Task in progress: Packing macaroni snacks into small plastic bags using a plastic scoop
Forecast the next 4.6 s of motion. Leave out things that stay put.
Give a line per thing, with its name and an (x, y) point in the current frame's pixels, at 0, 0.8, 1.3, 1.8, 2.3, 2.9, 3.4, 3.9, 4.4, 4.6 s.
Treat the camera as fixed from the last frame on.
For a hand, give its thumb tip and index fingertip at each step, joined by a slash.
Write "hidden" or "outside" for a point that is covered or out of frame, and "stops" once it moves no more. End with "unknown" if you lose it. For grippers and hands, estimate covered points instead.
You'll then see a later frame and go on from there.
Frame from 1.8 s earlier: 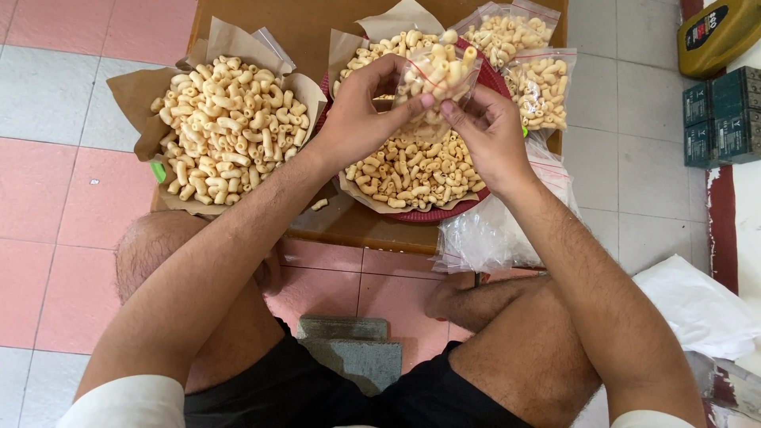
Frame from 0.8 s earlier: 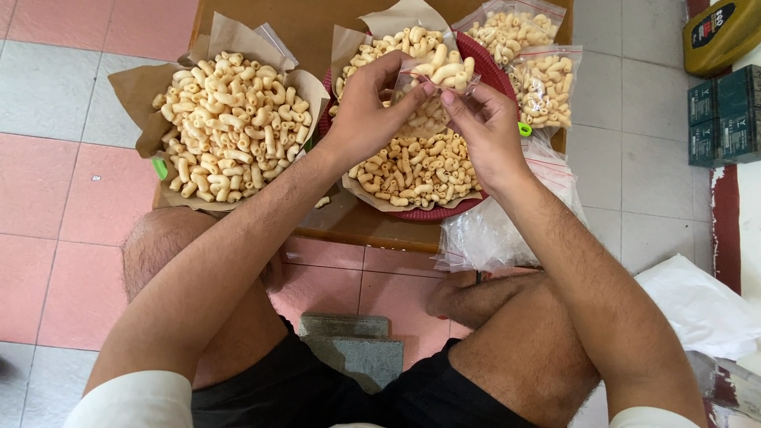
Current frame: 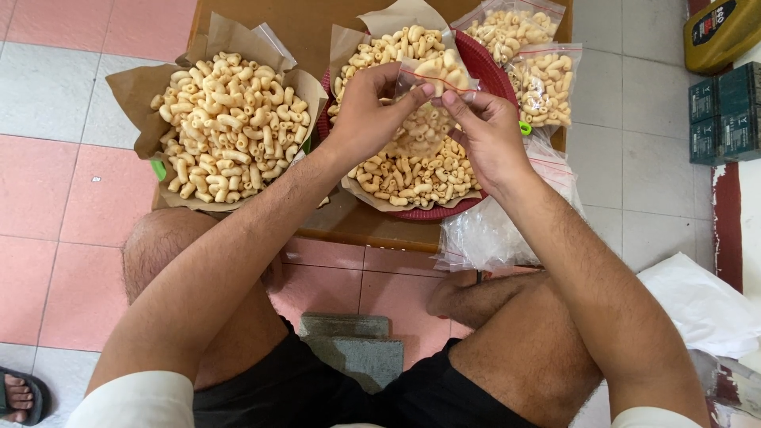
small clear zip bag of macaroni: (428, 109) (429, 112) (431, 125) (426, 119) (425, 119) (434, 119) (434, 134) stops
left hand: (434, 86)/(432, 88) (436, 89)/(437, 91) (436, 96)/(440, 94) (425, 83)/(428, 91) (432, 86)/(429, 87) (420, 90)/(419, 96) (430, 113)/(429, 109) stops
right hand: (446, 95)/(440, 96) (459, 92)/(448, 95) (450, 97)/(446, 101) (439, 113)/(440, 85) (446, 105)/(450, 98) (458, 107)/(465, 92) (443, 111)/(440, 111) (442, 109)/(441, 111) (443, 110)/(444, 112) (450, 112)/(450, 109)

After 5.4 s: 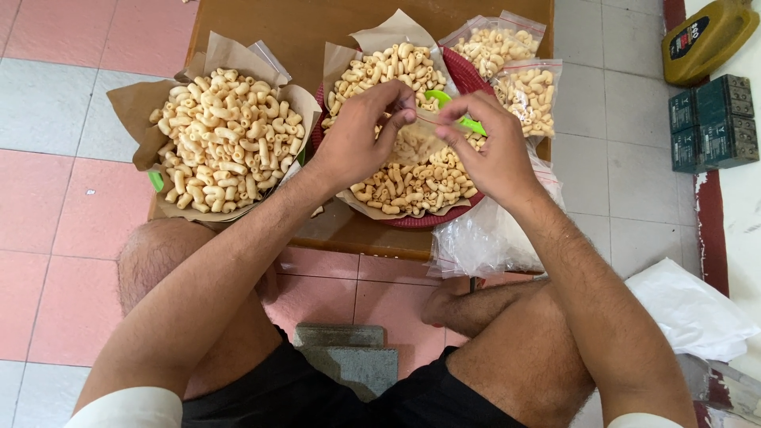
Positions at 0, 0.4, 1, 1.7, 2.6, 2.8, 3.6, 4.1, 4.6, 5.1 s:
small clear zip bag of macaroni: (419, 139) (423, 135) (419, 129) (420, 124) (387, 81) (368, 20) (306, 47) stops
left hand: (410, 111)/(410, 110) (411, 108)/(413, 114) (406, 99)/(403, 106) (398, 92)/(396, 98) (340, 35)/(338, 40) (292, 8)/outside (282, 49)/(264, 46) (357, 150)/(349, 124) (380, 169)/(372, 142) (380, 164)/(375, 137)
right hand: (436, 127)/(440, 120) (447, 114)/(449, 113) (451, 110)/(448, 105) (455, 102)/(462, 98) (392, 106)/(398, 73) (377, 34)/(376, 19) (321, 35)/(321, 31) (472, 132)/(470, 120) (535, 173)/(537, 155) (535, 183)/(541, 171)

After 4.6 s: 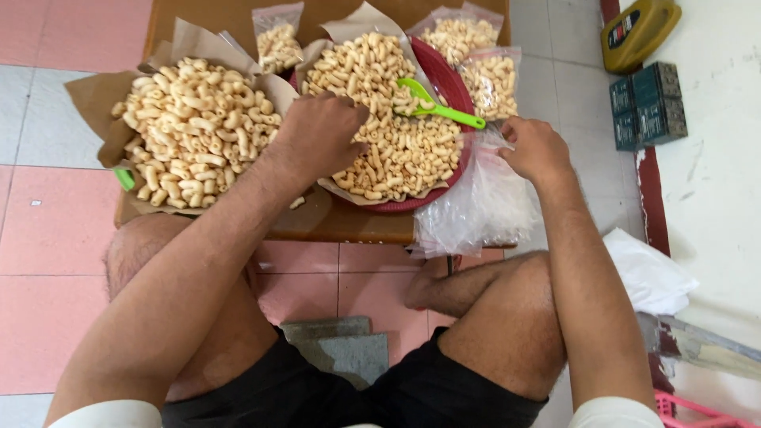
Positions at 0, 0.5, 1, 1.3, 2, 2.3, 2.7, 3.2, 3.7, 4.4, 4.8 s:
small clear zip bag with red seal: (490, 160) (485, 166) (446, 153) (410, 137) (388, 143) (388, 135) (400, 156) (392, 126) (387, 121) (379, 117) (397, 155)
green plastic scoop: (435, 107) (435, 107) (435, 107) (435, 107) (435, 107) (435, 107) (435, 107) (429, 104) (432, 105) (420, 110) (414, 138)
left hand: (361, 154)/(351, 129) (361, 150)/(353, 123) (430, 156)/(426, 108) (409, 115)/(415, 113) (418, 134)/(404, 119) (413, 168)/(414, 120) (414, 194)/(424, 158) (408, 159)/(398, 96) (411, 154)/(400, 88) (398, 143)/(386, 84) (398, 173)/(409, 121)
right hand: (503, 152)/(504, 136) (504, 163)/(508, 151) (446, 136)/(458, 137) (426, 119)/(438, 101) (418, 123)/(419, 120) (401, 162)/(411, 165) (437, 178)/(431, 176) (457, 121)/(458, 111) (454, 122)/(458, 118) (472, 122)/(458, 102) (429, 150)/(429, 125)

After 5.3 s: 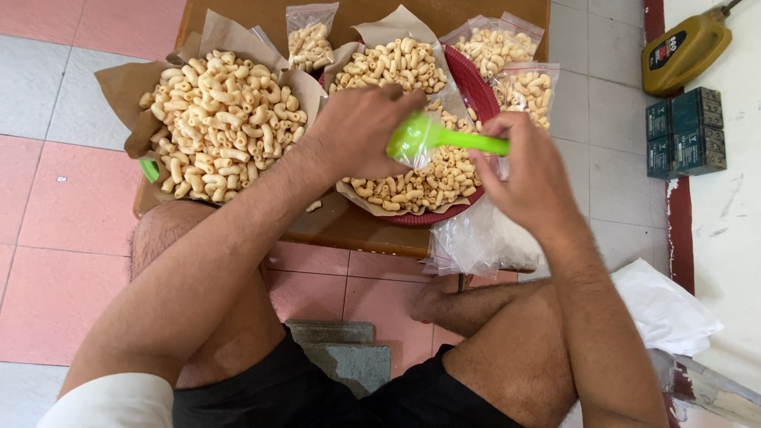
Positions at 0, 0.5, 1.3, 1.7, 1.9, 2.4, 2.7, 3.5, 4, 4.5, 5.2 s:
small clear zip bag with red seal: (413, 143) (410, 110) (410, 124) (410, 118) (413, 116) (403, 75) (400, 59) (413, 95) (413, 107) (414, 111) (400, 75)
green plastic scoop: (438, 138) (487, 110) (467, 125) (476, 111) (466, 121) (501, 87) (473, 109) (461, 121) (483, 89) (463, 99) (468, 118)
left hand: (403, 165)/(414, 108) (436, 150)/(413, 77) (414, 154)/(405, 94) (418, 149)/(392, 88) (426, 145)/(396, 94) (434, 90)/(406, 42) (437, 87)/(413, 30) (439, 127)/(424, 59) (426, 139)/(407, 86) (435, 134)/(411, 81) (428, 91)/(416, 47)
right hand: (473, 157)/(490, 137) (521, 138)/(513, 115) (503, 138)/(484, 133) (520, 140)/(502, 123) (499, 157)/(488, 131) (524, 136)/(521, 104) (498, 141)/(486, 120) (492, 136)/(475, 128) (533, 135)/(516, 110) (519, 145)/(502, 117) (495, 145)/(485, 124)

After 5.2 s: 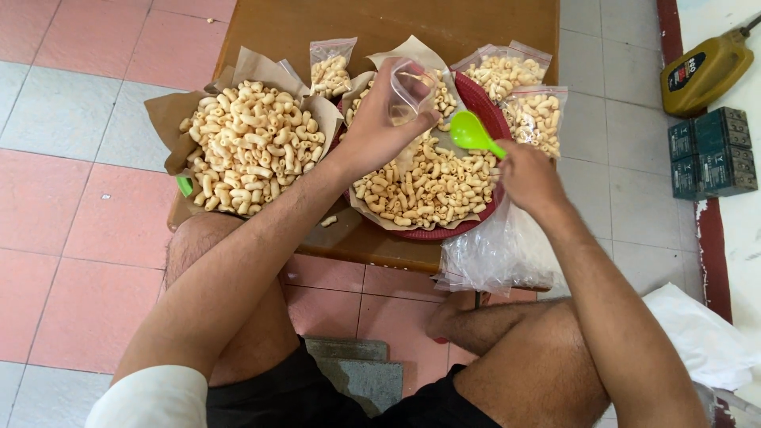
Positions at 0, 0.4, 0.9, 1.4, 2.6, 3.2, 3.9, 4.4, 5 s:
small clear zip bag with red seal: (409, 97) (418, 102) (419, 124) (423, 122) stops
green plastic scoop: (476, 136) (460, 142) (479, 109) (498, 92) (484, 105) (482, 106) (483, 106) (493, 95) (468, 152)
left hand: (434, 111)/(423, 72) (431, 129)/(418, 79) (426, 153)/(414, 109) (432, 145)/(421, 96) (442, 151)/(423, 104) (433, 152)/(415, 105) (438, 146)/(420, 108) (435, 149)/(421, 108) (435, 147)/(418, 101)
right hand: (505, 162)/(495, 142) (496, 159)/(481, 144) (528, 157)/(504, 129) (540, 138)/(529, 105) (526, 147)/(508, 122) (530, 154)/(510, 124) (530, 155)/(513, 124) (543, 141)/(522, 109) (505, 169)/(489, 153)

